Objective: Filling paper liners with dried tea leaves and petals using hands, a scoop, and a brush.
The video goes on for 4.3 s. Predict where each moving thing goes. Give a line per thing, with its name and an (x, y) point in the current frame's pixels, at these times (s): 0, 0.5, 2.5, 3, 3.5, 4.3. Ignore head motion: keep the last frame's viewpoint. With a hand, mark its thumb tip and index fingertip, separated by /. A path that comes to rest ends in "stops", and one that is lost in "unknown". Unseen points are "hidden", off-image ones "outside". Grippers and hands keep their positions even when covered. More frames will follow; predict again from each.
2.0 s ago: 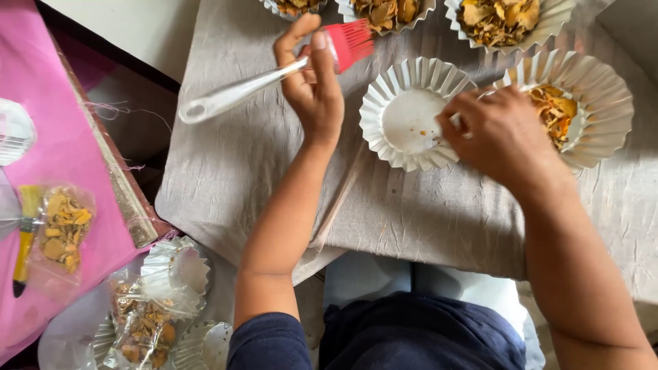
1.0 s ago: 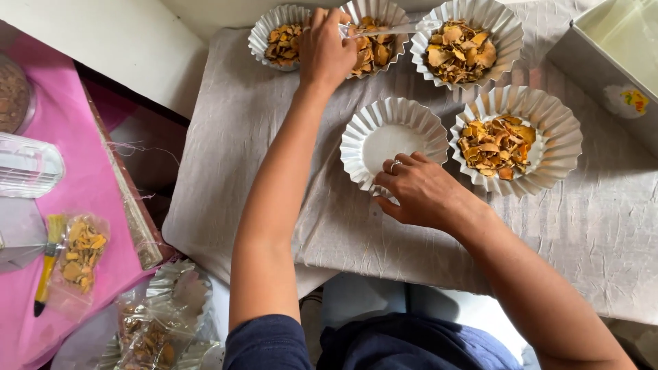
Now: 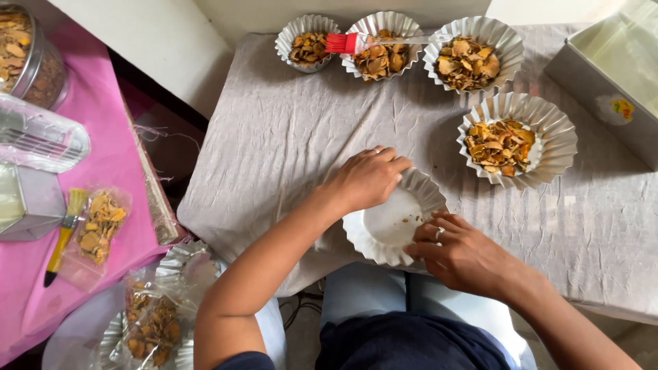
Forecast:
empty fluted metal tin: (395, 216) (402, 274) (222, 343) stops
fluted metal tin holding dried slices: (517, 141) (517, 141) (517, 141) (517, 141) (520, 137) (409, 125)
clear plastic zip bag: hidden hidden hidden hidden outside (501, 117)
left hand: (397, 178)/(404, 171) (369, 233)/(375, 226) unknown
right hand: (419, 255)/(415, 258) (445, 302)/(433, 289) (495, 247)/(487, 233) (634, 180)/(651, 165) outside (553, 123)/(533, 122)

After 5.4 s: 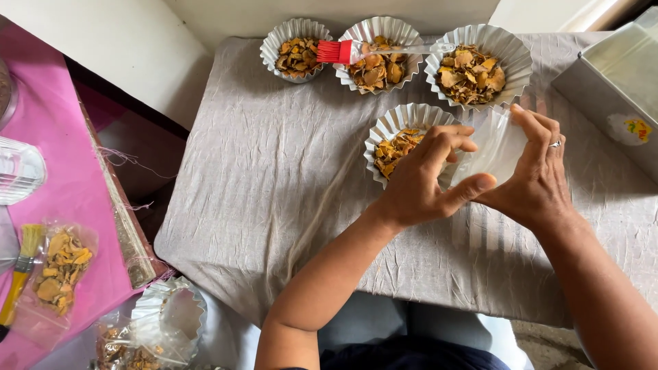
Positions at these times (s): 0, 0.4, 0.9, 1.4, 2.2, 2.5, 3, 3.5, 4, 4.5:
clear plastic zip bag: (487, 149) (480, 160) (471, 178) (464, 183) (470, 151) (459, 147) (461, 146) (458, 143) stops
bunch of dried yellow-brown slices: (397, 152) (397, 152) (397, 152) (397, 152) (420, 155) (423, 154) (424, 149) (427, 134) (429, 136) (433, 135)
left hand: (485, 185)/(474, 152) (465, 169)/(488, 159) (471, 185)/(479, 164) (457, 181)/(469, 168) (407, 180)/(416, 135) (401, 169)/(415, 147) (419, 153)/(420, 138) (447, 151)/(436, 120) (429, 143)/(432, 117) (430, 136)/(440, 106)
right hand: (462, 179)/(517, 116) (453, 216)/(503, 113) (462, 222)/(471, 137) (444, 227)/(457, 144) (454, 194)/(458, 106) (443, 190)/(455, 108) (440, 193)/(462, 106) (432, 184)/(459, 103) (426, 183)/(456, 104) (426, 184)/(458, 102)

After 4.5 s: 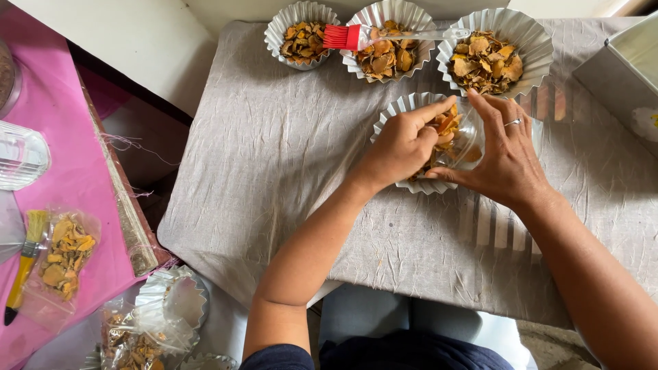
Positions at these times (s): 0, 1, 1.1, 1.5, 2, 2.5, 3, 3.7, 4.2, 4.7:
clear plastic zip bag: (469, 137) (516, 135) (526, 133) (501, 136) (491, 141) (472, 144) (477, 139) (478, 138) (505, 148) (521, 120)
bunch of dried yellow-brown slices: (443, 128) (445, 146) (445, 146) (447, 153) (446, 149) (431, 145) (454, 141) (456, 141) (448, 153) (448, 153)
left hand: (439, 130)/(452, 98) (436, 127)/(457, 110) (430, 132)/(448, 116) (437, 176)/(457, 137) (435, 152)/(441, 144) (447, 148)/(452, 127) (452, 139)/(467, 126) (458, 137)/(452, 129) (480, 184)/(485, 132) (456, 141)/(454, 123)
right hand: (433, 179)/(471, 94) (485, 164)/(522, 91) (495, 161)/(527, 96) (477, 176)/(497, 98) (466, 186)/(487, 100) (443, 191)/(474, 102) (443, 174)/(485, 94) (442, 180)/(489, 96) (468, 182)/(533, 99) (497, 156)/(532, 76)

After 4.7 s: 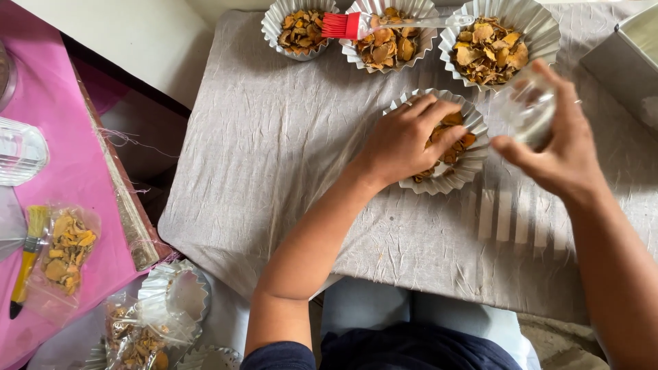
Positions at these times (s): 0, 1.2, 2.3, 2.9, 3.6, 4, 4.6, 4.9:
clear plastic zip bag: (527, 110) (497, 132) (479, 132) (556, 128) (512, 120) (501, 121) (493, 130) (477, 132)
bunch of dried yellow-brown slices: (449, 142) (448, 144) (465, 130) (447, 141) (426, 158) (430, 156) (435, 149) (446, 128)
left hand: (459, 132)/(458, 114) (435, 139)/(449, 136) (464, 131)/(485, 90) (464, 131)/(485, 94) (406, 161)/(431, 131) (400, 167)/(421, 145) (421, 141)/(430, 139) (433, 131)/(448, 116)
right hand: (502, 148)/(539, 64) (473, 194)/(509, 84) (446, 178)/(490, 84) (508, 168)/(573, 75) (475, 155)/(528, 76) (468, 160)/(514, 79) (463, 176)/(505, 85) (444, 179)/(485, 93)

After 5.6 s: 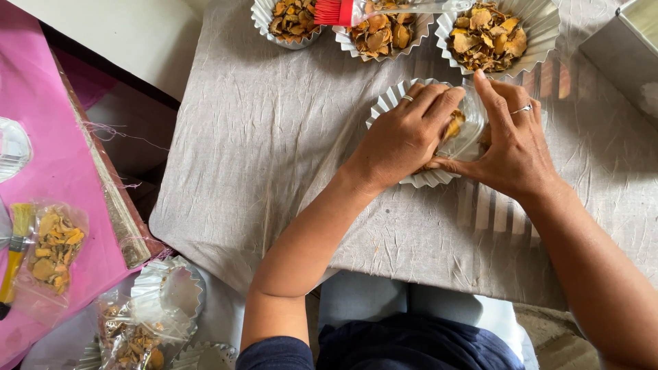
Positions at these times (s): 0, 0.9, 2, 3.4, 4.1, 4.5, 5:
clear plastic zip bag: (469, 121) (495, 116) (515, 114) (475, 125) (550, 108) (532, 110) (508, 116)
bunch of dried yellow-brown slices: (452, 124) (490, 122) (434, 138) (449, 121) (432, 138) (425, 134) (437, 145)
left hand: (441, 113)/(460, 94) (466, 125)/(475, 100) (434, 162)/(447, 122) (441, 124)/(458, 109) (437, 105)/(448, 92) (403, 156)/(429, 129) (421, 156)/(451, 114)
right hand: (435, 168)/(479, 78) (452, 156)/(542, 65) (480, 151)/(522, 65) (446, 173)/(476, 79) (497, 154)/(583, 51) (483, 153)/(568, 56) (466, 159)/(539, 61)

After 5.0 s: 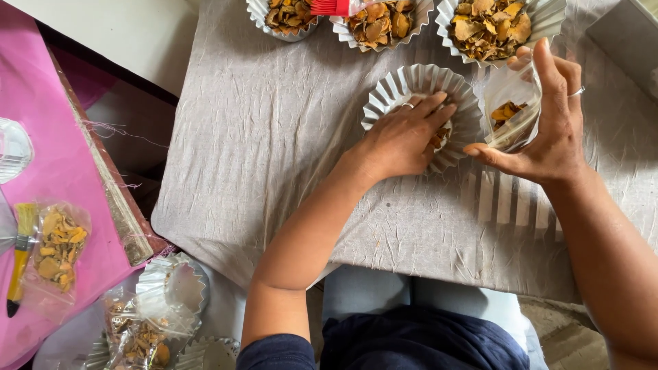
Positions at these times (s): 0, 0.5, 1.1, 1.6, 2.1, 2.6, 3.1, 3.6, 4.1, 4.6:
clear plastic zip bag: (511, 106) (511, 110) (485, 115) (474, 115) (495, 101) (498, 101) (493, 105) (485, 110) (480, 108) (480, 112)
bunch of dried yellow-brown slices: (439, 137) (435, 135) (444, 107) (465, 115) (425, 131) (444, 126) (435, 130) (429, 70) (471, 109) (477, 119)
left hand: (422, 148)/(452, 105) (418, 134)/(430, 130) (446, 114)/(449, 102) (440, 104)/(469, 70) (401, 151)/(419, 135) (438, 136)/(442, 118) (405, 143)/(426, 124) (426, 85)/(432, 72) (453, 111)/(474, 79) (454, 106)/(475, 86)
right hand: (468, 151)/(543, 47) (466, 152)/(542, 51) (451, 161)/(498, 63) (443, 157)/(499, 61) (455, 140)/(526, 46) (459, 139)/(527, 45) (462, 147)/(511, 54) (452, 150)/(498, 59) (448, 140)/(502, 58) (447, 147)/(505, 62)

